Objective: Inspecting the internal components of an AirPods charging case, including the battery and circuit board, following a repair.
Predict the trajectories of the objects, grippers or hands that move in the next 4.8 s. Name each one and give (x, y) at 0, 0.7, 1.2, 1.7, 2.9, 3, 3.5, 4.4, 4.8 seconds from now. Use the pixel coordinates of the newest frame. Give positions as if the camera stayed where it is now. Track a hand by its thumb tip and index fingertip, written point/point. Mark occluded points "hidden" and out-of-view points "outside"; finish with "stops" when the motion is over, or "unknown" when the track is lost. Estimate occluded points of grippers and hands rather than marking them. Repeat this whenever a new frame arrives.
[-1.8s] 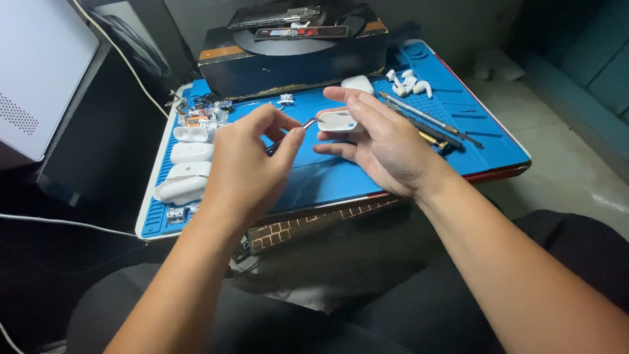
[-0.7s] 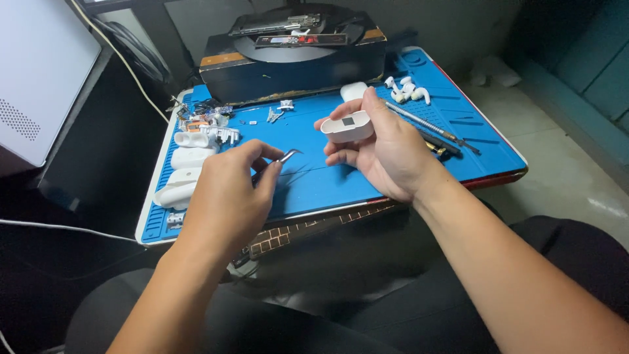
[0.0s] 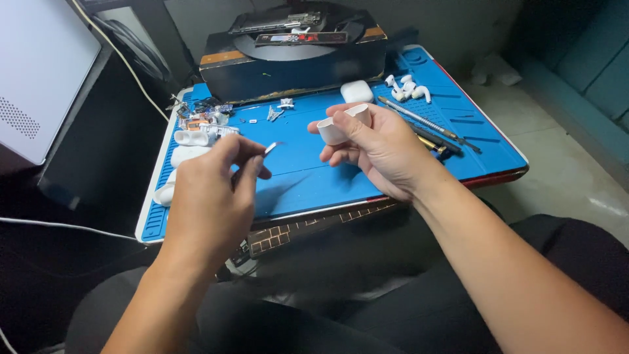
curved metal tweezers: (254, 161) (267, 154) (252, 154) (305, 118) (312, 124) (312, 124) (301, 116) (274, 146) (276, 172)
left hand: (261, 158)/(269, 156) (273, 152)/(277, 149) (260, 149)/(261, 146) (304, 116)/(303, 112) (288, 129)/(291, 121) (292, 138)/(287, 127) (291, 120)/(289, 120) (279, 144)/(282, 143) (284, 170)/(283, 169)
right hand: (335, 116)/(325, 113) (334, 116)/(328, 116) (333, 123)/(328, 112) (331, 115)/(331, 113) (338, 105)/(335, 109) (346, 98)/(338, 106) (344, 102)/(338, 104) (356, 96)/(327, 108) (350, 103)/(333, 98)

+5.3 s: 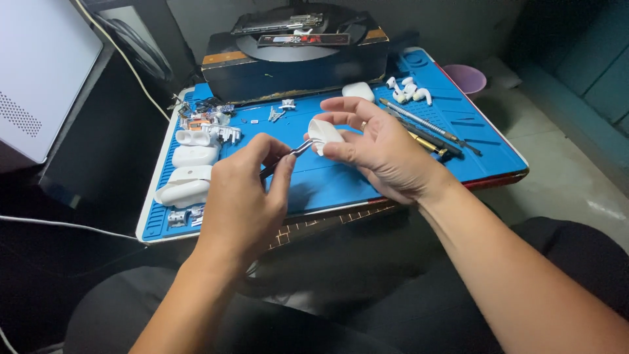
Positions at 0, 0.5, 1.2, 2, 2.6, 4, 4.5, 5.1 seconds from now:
curved metal tweezers: (283, 159) (304, 120) (331, 122) (292, 117) (293, 119) (278, 133) (278, 127) (276, 128)
white charging case shell: (325, 137) (335, 124) (346, 113) (345, 114) (346, 113) (342, 116) stops
left hand: (292, 155)/(292, 153) (341, 142)/(330, 125) (343, 139)/(342, 109) (311, 119)/(306, 125) (308, 122)/(307, 135) (282, 137)/(287, 135) (281, 128)/(287, 130) (279, 131)/(285, 135)
right hand: (321, 149)/(323, 104) (344, 105)/(318, 107) (356, 95)/(324, 109) (357, 92)/(329, 108) (358, 92)/(328, 114) (352, 100)/(330, 109) (352, 100)/(331, 114) (343, 108)/(331, 105)

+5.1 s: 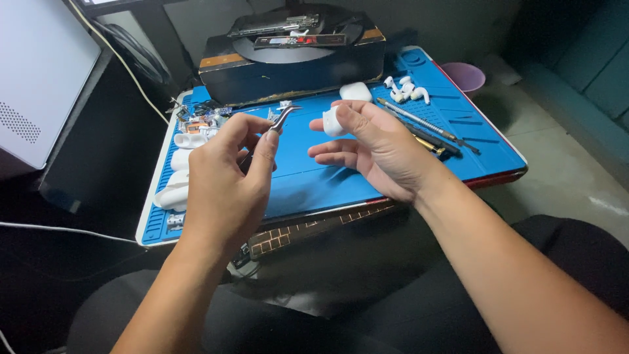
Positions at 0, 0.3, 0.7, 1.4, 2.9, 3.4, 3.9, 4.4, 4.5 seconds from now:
curved metal tweezers: (271, 130) (276, 139) (283, 135) (282, 138) (276, 141) stops
left hand: (275, 133)/(281, 137) (279, 139)/(286, 142) (286, 137)/(288, 145) (284, 140)/(290, 144) (284, 140)/(289, 146) (285, 141)/(290, 148) stops
right hand: (338, 109)/(328, 105) (341, 104)/(325, 109) (342, 102)/(324, 104) (342, 103)/(323, 112) (327, 129)/(322, 103) (329, 126)/(325, 103) stops

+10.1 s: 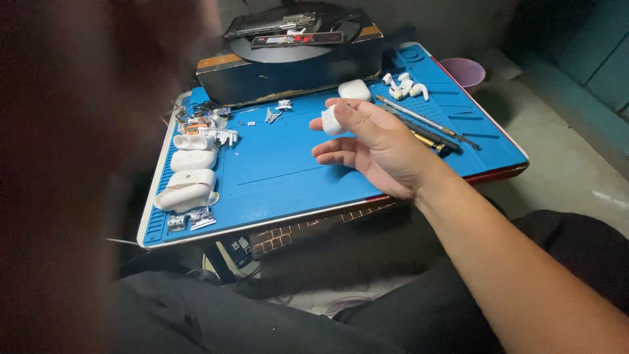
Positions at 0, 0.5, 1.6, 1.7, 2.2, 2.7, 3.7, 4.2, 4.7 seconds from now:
curved metal tweezers: hidden (262, 135) (263, 146) (268, 140) (325, 131) hidden hidden hidden hidden
white charging case shell: (333, 120) (331, 120) (326, 120) (331, 116) (361, 102) (337, 123) (332, 132) (335, 135) (337, 134)
left hand: (197, 23)/(199, 78) (264, 136)/(277, 145) (264, 149)/(272, 148) (274, 143)/(274, 141) (320, 101)/(321, 96) (323, 135)/(327, 132) (194, 120)/(196, 119) (181, 102)/(184, 102) (182, 89)/(182, 91)
right hand: (339, 108)/(329, 100) (326, 128)/(327, 98) (320, 154)/(324, 91) (325, 145)/(330, 86) (334, 131)/(358, 76) (319, 155)/(331, 106) (326, 139)/(322, 115) stops

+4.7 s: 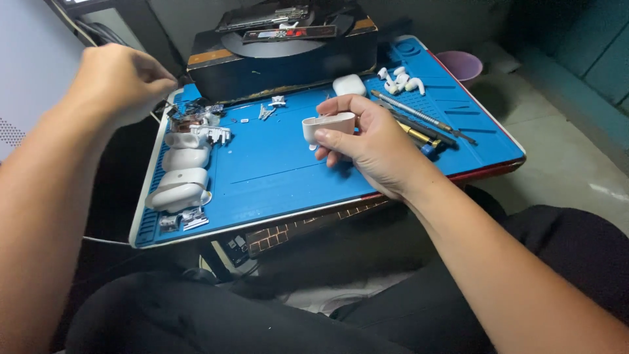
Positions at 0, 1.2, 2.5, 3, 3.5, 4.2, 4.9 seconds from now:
white charging case shell: (328, 128) (327, 130) (323, 148) (323, 148) (323, 148) (323, 148) hidden
copper-colored battery and circuit assembly: (186, 125) (189, 119) (243, 87) (259, 103) (264, 104) (285, 61) (280, 133)
left hand: (172, 85)/(173, 87) (186, 123)/(181, 120) (235, 87)/(252, 97) (253, 89)/(249, 112) (257, 86)/(256, 107) (273, 72)/(285, 62) (266, 143)/(274, 126)
right hand: (318, 136)/(315, 112) (317, 139)/(314, 115) (293, 137)/(295, 96) (274, 116)/(270, 79) (286, 110)/(287, 88) (306, 62)/(301, 57) (305, 138)/(298, 124)

